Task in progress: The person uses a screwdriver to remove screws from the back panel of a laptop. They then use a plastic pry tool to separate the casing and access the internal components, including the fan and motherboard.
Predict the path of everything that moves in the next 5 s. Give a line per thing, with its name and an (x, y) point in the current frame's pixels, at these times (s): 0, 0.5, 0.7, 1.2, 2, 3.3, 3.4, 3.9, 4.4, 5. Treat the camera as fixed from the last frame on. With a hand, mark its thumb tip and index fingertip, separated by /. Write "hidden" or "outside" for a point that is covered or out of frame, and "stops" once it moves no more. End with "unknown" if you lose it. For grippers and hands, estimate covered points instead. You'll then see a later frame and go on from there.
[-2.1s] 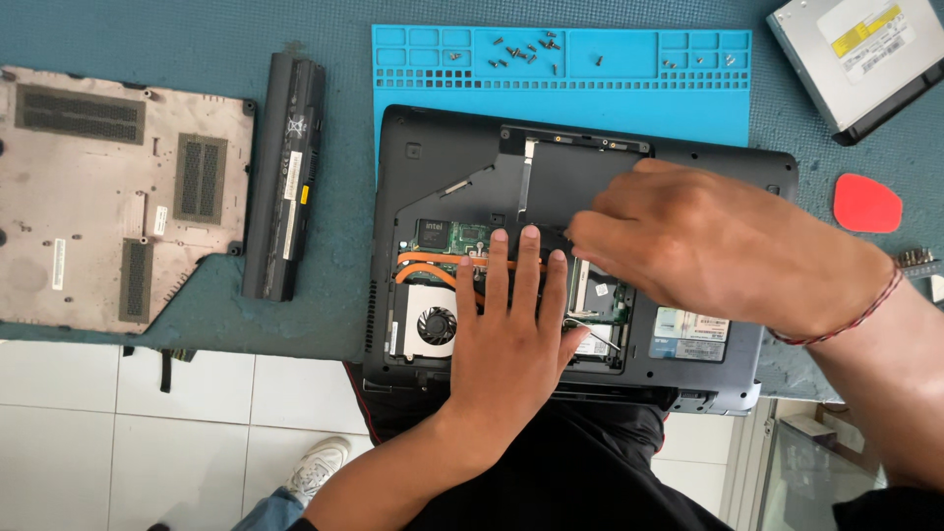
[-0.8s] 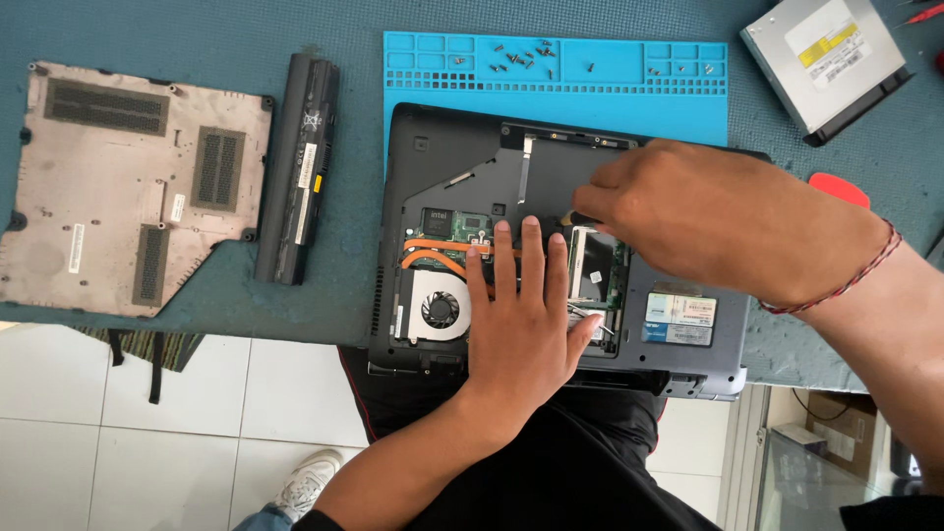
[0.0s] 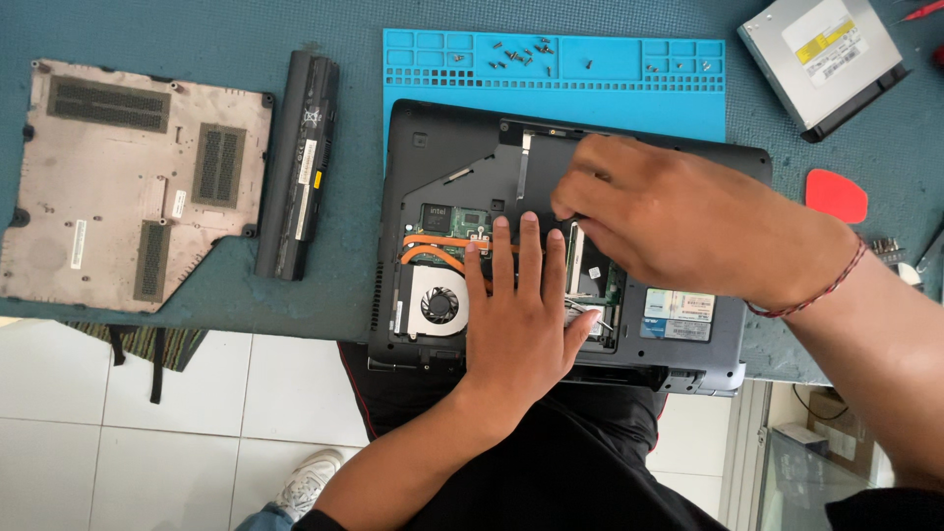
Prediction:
black and red screwdriver with brass collar: (574, 213) (577, 210) (577, 209) (599, 186) (590, 204) (595, 209) (593, 208) (588, 205) (593, 205) (598, 195)
left hand: (597, 308)/(556, 233) (600, 306)/(558, 233) (598, 306)/(558, 233) (599, 306)/(558, 233) (600, 307)/(558, 231) (604, 304)/(562, 229) (604, 305)/(562, 230) (578, 297)/(552, 222) (571, 344)/(549, 237) (578, 346)/(553, 240)
right hand: (589, 223)/(576, 217) (597, 220)/(577, 211) (579, 208)/(598, 198) (590, 191)/(591, 179) (572, 216)/(597, 194) (584, 223)/(580, 201) (566, 207)/(606, 198) (591, 196)/(613, 190) (607, 210)/(594, 200) (574, 215)/(598, 186)

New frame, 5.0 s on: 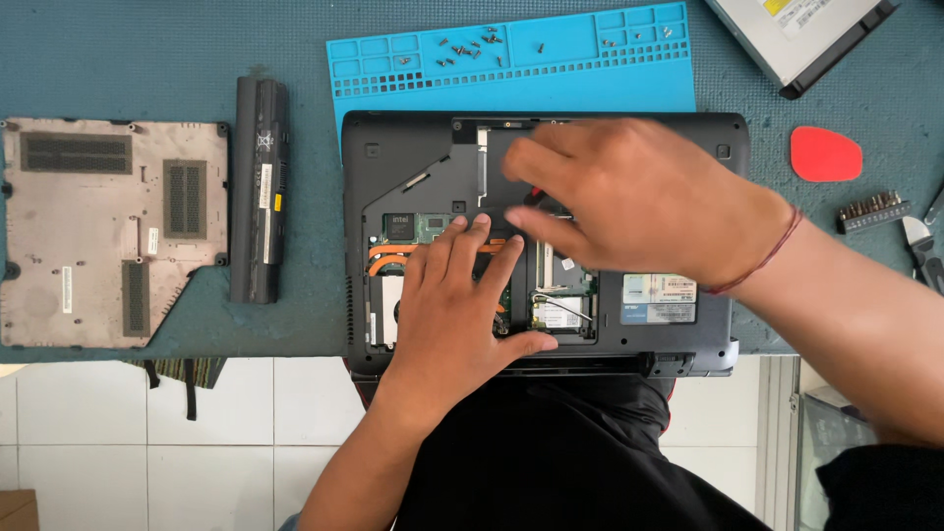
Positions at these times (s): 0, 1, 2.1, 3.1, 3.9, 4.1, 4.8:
black and red screwdriver with brass collar: (538, 193) (663, 192) (682, 241) stops
left hand: (552, 343)/(514, 239) (552, 298)/(514, 231) (577, 228)/(577, 235) (520, 65)/(539, 58) (345, 395)/(369, 298) (341, 398)/(368, 299) (347, 392)/(386, 296)
right hand: (518, 215)/(537, 185) (673, 170)/(688, 170) (701, 223)/(708, 222) (703, 228)/(720, 235) stops

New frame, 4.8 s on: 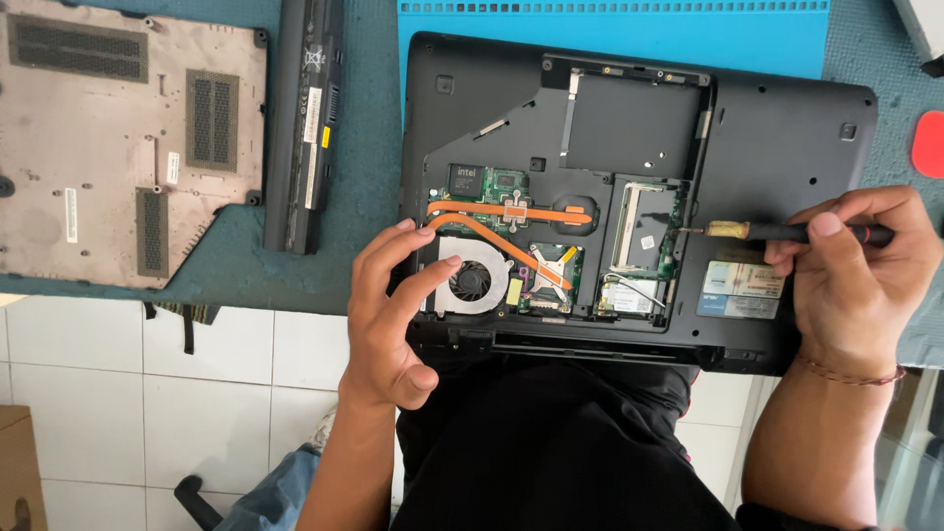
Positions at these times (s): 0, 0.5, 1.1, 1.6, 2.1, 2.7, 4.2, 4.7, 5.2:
black and red screwdriver with brass collar: (785, 233) (785, 234) (788, 234) (784, 238) (618, 336) (591, 334) hidden hidden hidden
left hand: (424, 378)/(456, 265) (420, 379)/(451, 261) (460, 384)/(461, 317) (535, 354)/(513, 331) (510, 325)/(510, 325) (523, 342)/(484, 304) (508, 337)/(498, 318) (500, 336)/(494, 323) (476, 338)/(486, 338)
right hand: (820, 213)/(837, 225) (818, 217)/(839, 228) (822, 219)/(842, 219) (821, 227)/(832, 222) (607, 336)/(633, 329) (577, 330)/(609, 327) (538, 355)/(538, 381) (561, 342)/(573, 365) (523, 351)/(528, 373)

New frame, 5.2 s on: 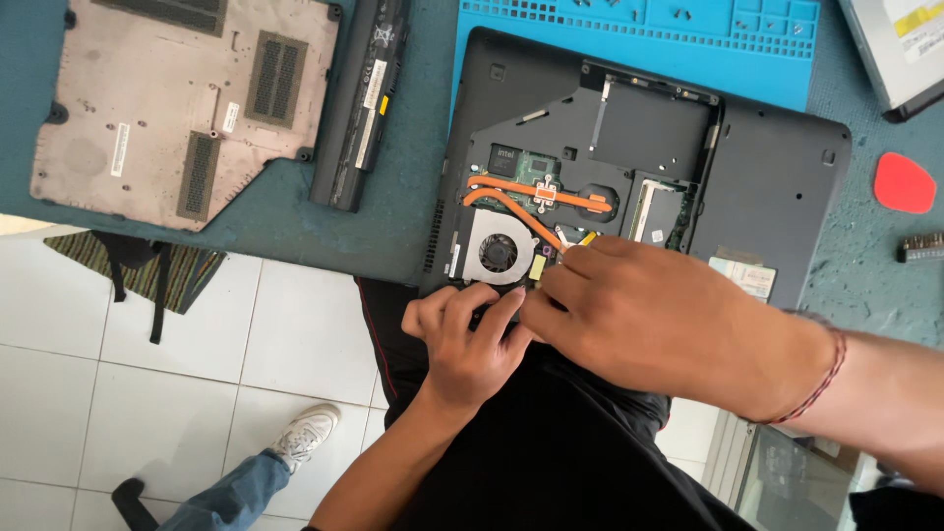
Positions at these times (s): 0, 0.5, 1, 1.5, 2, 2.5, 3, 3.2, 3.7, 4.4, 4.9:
black and red screwdriver with brass collar: hidden hidden hidden (571, 303) (567, 281) (568, 286) (569, 291) (554, 275) (578, 280) (590, 269) (602, 280)
left hand: (508, 298)/(519, 296) (534, 303)/(464, 266) (534, 305)/(466, 261) (533, 302)/(470, 262) (533, 304)/(471, 265) (534, 303)/(471, 263) (528, 308)/(459, 261) (537, 306)/(453, 260) (533, 306)/(448, 261) (536, 303)/(453, 260) (538, 302)/(458, 258)
right hand: (564, 296)/(569, 316) (529, 315)/(578, 293) (547, 299)/(579, 291) (558, 319)/(556, 318) (542, 306)/(578, 310) (561, 276)/(582, 297) (562, 302)/(547, 314) (554, 292)/(583, 273) (562, 288)/(562, 300) (578, 289)/(570, 289) (580, 278)/(578, 267)

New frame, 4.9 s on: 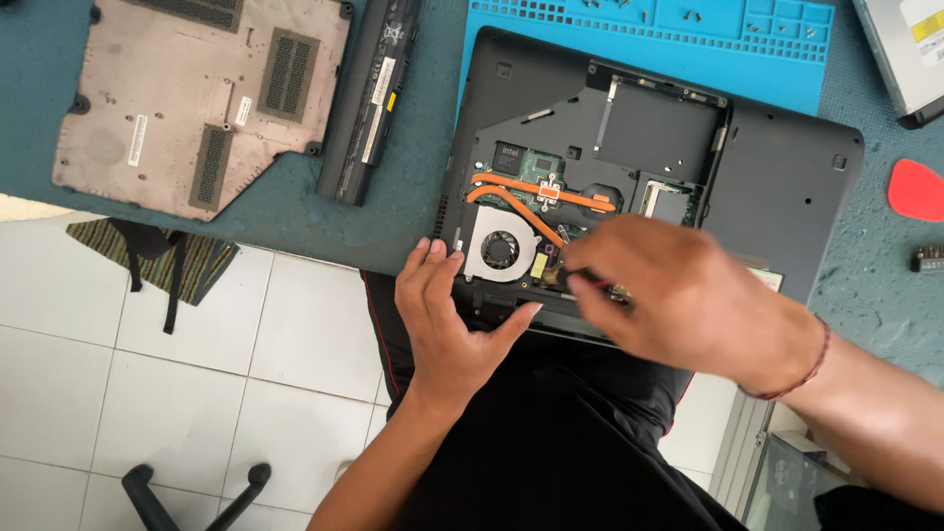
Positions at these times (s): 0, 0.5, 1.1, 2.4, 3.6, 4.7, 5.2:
black laptop: (636, 208) (636, 208) (636, 208) (636, 208) (642, 210) (612, 204) (602, 208)
black and red screwdriver with brass collar: (593, 280) (700, 271) (723, 334) (823, 301) (864, 283) (887, 304) (867, 309)
small dark screw: hidden (603, 290) (649, 346) hidden hidden hidden hidden
left hand: (534, 302)/(454, 256) (553, 313)/(480, 268) (662, 347)/(658, 340) (681, 5)/(687, 11) (493, 328)/(467, 213) (437, 299)/(415, 286) (414, 302)/(396, 283)
right hand: (572, 279)/(569, 267) (721, 243)/(736, 257) (746, 313)/(754, 323) (848, 303)/(860, 319) (865, 301)/(876, 311) (893, 311)/(901, 326) (870, 328)/(878, 336)

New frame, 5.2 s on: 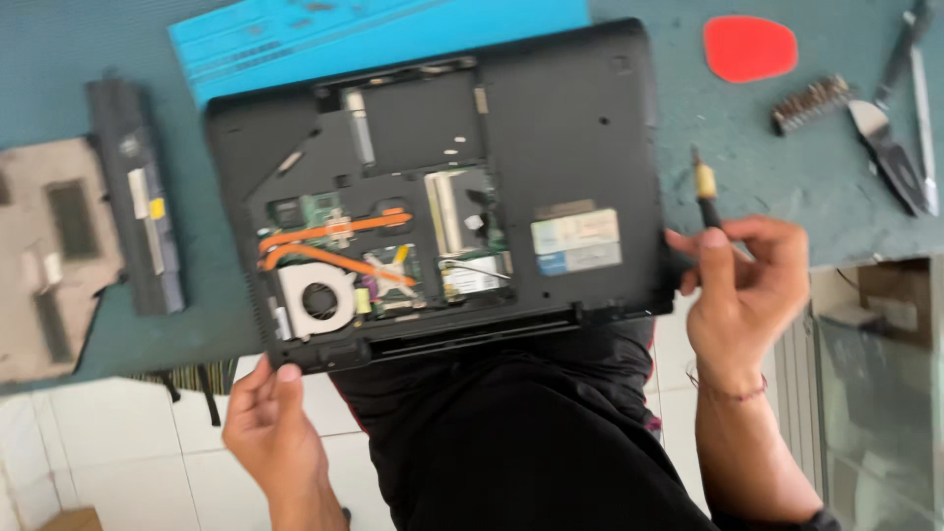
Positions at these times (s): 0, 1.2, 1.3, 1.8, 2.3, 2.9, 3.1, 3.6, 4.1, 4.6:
black laptop: (443, 202) (467, 208) (462, 210) (461, 210) (460, 206) (452, 209) (454, 205) (445, 202) (443, 195) (441, 192)
black and red screwdriver with brass collar: (710, 211) (711, 162) (705, 146) (694, 90) (695, 85) (701, 88) (709, 90) (724, 203) (751, 237) (734, 238)
left hand: (287, 370)/(268, 358) (280, 364)/(274, 339) (274, 364)/(273, 341) (272, 347)/(259, 315) (284, 342)/(260, 305) (289, 340)/(267, 300) (293, 339)/(268, 300) (293, 336)/(257, 303) (298, 343)/(257, 311) (303, 347)/(259, 311)
right hand: (720, 230)/(729, 236) (719, 189)/(727, 180) (715, 174)/(722, 164) (697, 118)/(712, 107) (698, 108)/(716, 98) (709, 110)/(717, 103) (716, 110)/(722, 104) (728, 225)/(733, 218) (763, 271)/(764, 258) (710, 260)/(735, 240)

